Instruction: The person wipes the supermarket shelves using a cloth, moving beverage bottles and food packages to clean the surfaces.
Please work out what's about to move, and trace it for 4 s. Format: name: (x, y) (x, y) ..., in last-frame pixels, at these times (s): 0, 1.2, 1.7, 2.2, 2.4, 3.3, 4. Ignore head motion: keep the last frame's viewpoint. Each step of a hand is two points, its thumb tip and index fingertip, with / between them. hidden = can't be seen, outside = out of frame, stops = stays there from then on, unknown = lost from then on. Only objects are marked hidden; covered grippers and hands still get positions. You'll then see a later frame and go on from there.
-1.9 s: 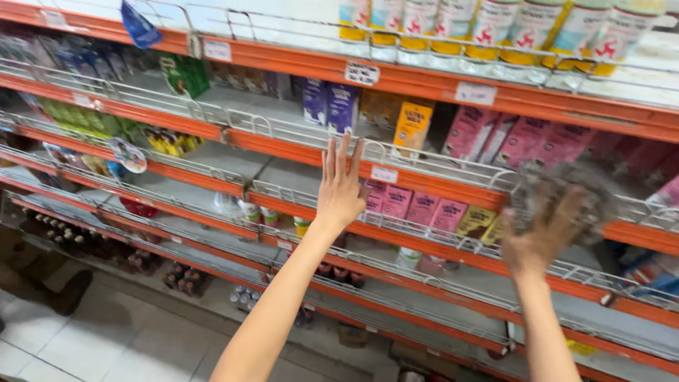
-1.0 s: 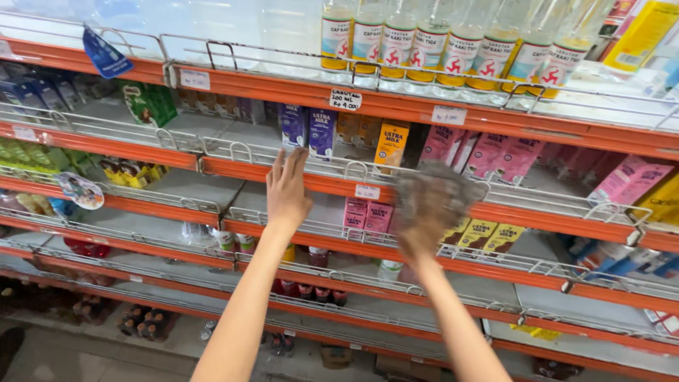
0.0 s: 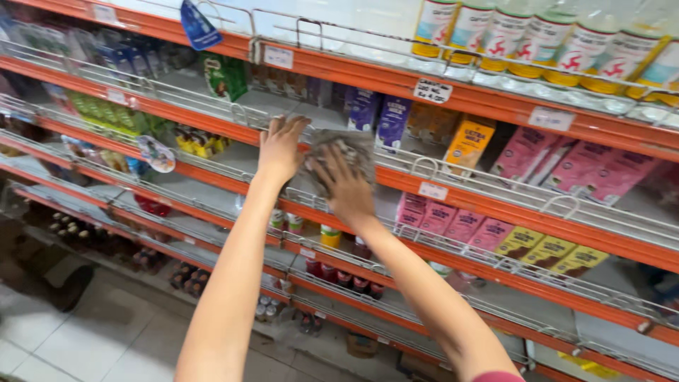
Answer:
grey checked cloth: (342, 159) (588, 227) outside outside outside outside outside
left hand: (294, 154)/(305, 118) (431, 189)/(431, 179) (629, 165)/(664, 118) (664, 141)/outside (657, 139)/outside (652, 139)/outside (653, 141)/outside
right hand: (326, 189)/(313, 159) (571, 258)/(560, 226) (677, 174)/outside outside outside outside outside

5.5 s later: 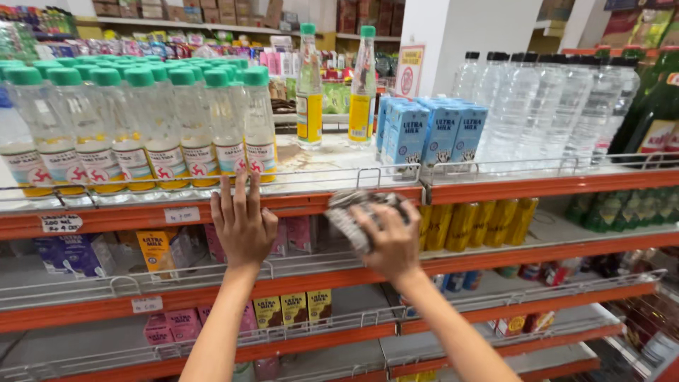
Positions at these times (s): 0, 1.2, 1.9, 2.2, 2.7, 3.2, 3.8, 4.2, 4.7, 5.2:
grey checked cloth: (366, 216) (397, 188) (401, 172) (368, 173) (364, 167) (317, 167) (314, 162) (319, 172) (324, 159) (317, 158)
right hand: (353, 237)/(357, 211) (366, 211)/(372, 178) (383, 188)/(390, 158) (354, 179)/(359, 159) (352, 135)/(360, 152) (299, 148)/(318, 163) (301, 141)/(311, 148) (311, 162)/(314, 153) (315, 177)/(316, 158) (315, 173)/(316, 152)

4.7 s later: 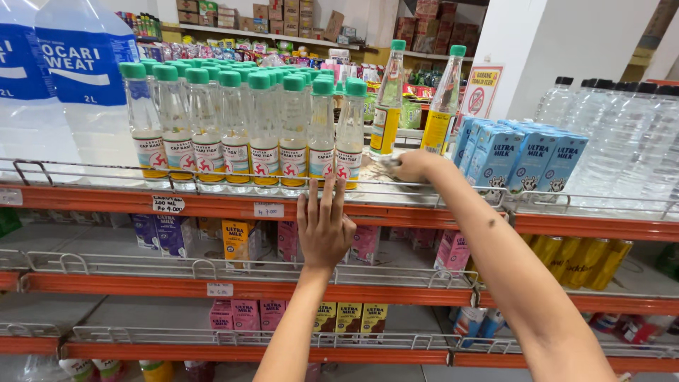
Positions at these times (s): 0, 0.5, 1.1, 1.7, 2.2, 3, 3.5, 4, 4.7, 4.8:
grey checked cloth: (395, 168) (390, 165) (452, 124) (436, 213) (477, 215) (501, 220) (379, 225) (452, 219) (338, 218) (292, 215)
left hand: (340, 216)/(339, 180) (340, 214)/(340, 180) (361, 223)/(357, 187) (280, 220)/(274, 190) (281, 220)/(274, 186) (285, 219)/(272, 187) (272, 223)/(265, 187) (268, 230)/(264, 185) (98, 235)/(78, 185) (98, 234)/(76, 185)
right hand: (385, 185)/(385, 165) (387, 181)/(388, 160) (437, 153)/(457, 133) (405, 231)/(427, 216) (445, 232)/(466, 200) (471, 235)/(490, 209) (364, 254)/(365, 222) (416, 230)/(435, 206) (309, 228)/(327, 204) (270, 226)/(286, 204)

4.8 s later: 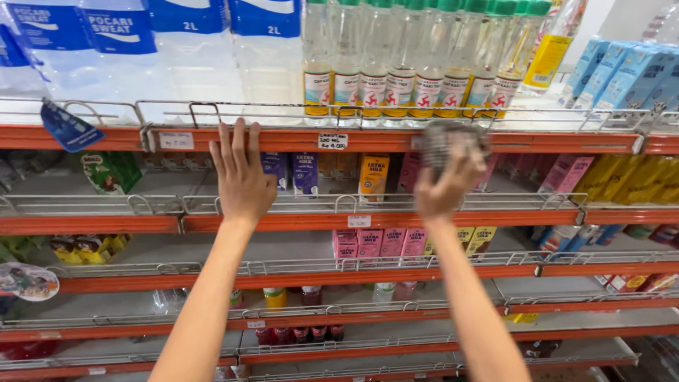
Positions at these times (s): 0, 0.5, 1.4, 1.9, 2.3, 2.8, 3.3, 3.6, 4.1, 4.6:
grey checked cloth: (454, 146) (404, 162) (437, 164) (437, 165) (456, 166) (421, 238) (481, 233) (390, 237) (463, 237) (477, 188)
left hand: (263, 173)/(252, 125) (256, 175)/(255, 128) (273, 174)/(261, 130) (345, 186)/(349, 146) (343, 181)/(341, 149) (378, 244)/(370, 214) (292, 225)/(279, 196) (296, 224)/(287, 198) (295, 228)/(286, 201) (408, 224)/(408, 204)
right hand: (425, 159)/(450, 136) (389, 182)/(397, 155) (424, 174)/(437, 151) (416, 187)/(415, 152) (435, 187)/(446, 155) (412, 256)/(417, 232) (464, 232)/(480, 225) (376, 251)/(382, 230) (451, 249)/(463, 228) (473, 210)/(482, 188)

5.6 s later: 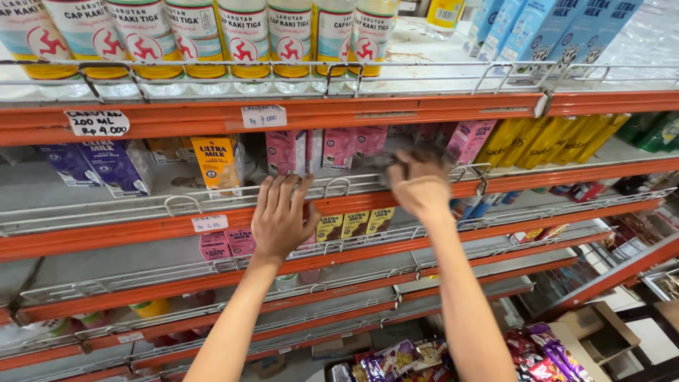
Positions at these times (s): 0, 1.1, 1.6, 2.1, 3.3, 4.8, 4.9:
grey checked cloth: (403, 161) (413, 167) (408, 161) (361, 176) (281, 176) (320, 201) (317, 200)
left hand: (310, 202)/(307, 176) (307, 203)/(307, 177) (308, 202)/(308, 175) (306, 205)/(308, 177) (134, 219)/(124, 192) stops
right hand: (390, 168)/(394, 150) (406, 163)/(418, 155) (398, 166)/(410, 156) (356, 178)/(371, 162) (275, 194)/(289, 163) (310, 229)/(310, 198) (306, 229)/(308, 199)

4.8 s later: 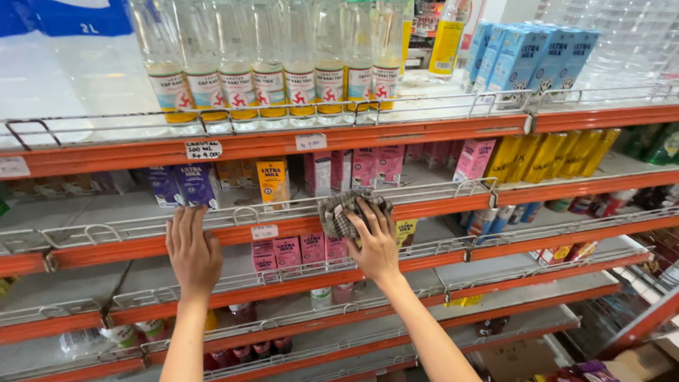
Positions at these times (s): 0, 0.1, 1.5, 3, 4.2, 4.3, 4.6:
grey checked cloth: (352, 212) (349, 212) (124, 222) (231, 275) (310, 277) (304, 284) (295, 285)
left hand: (208, 232)/(204, 207) (209, 233)/(204, 208) (75, 249)/(62, 222) (193, 184)/(151, 177) (321, 295)/(303, 273) (312, 294)/(302, 277) (298, 277)/(293, 264)
right hand: (344, 238)/(344, 209) (341, 238)/(342, 210) (129, 243)/(146, 202) (217, 287)/(234, 264) (334, 285)/(316, 271) (337, 283)/(316, 269) (337, 272)/(345, 250)

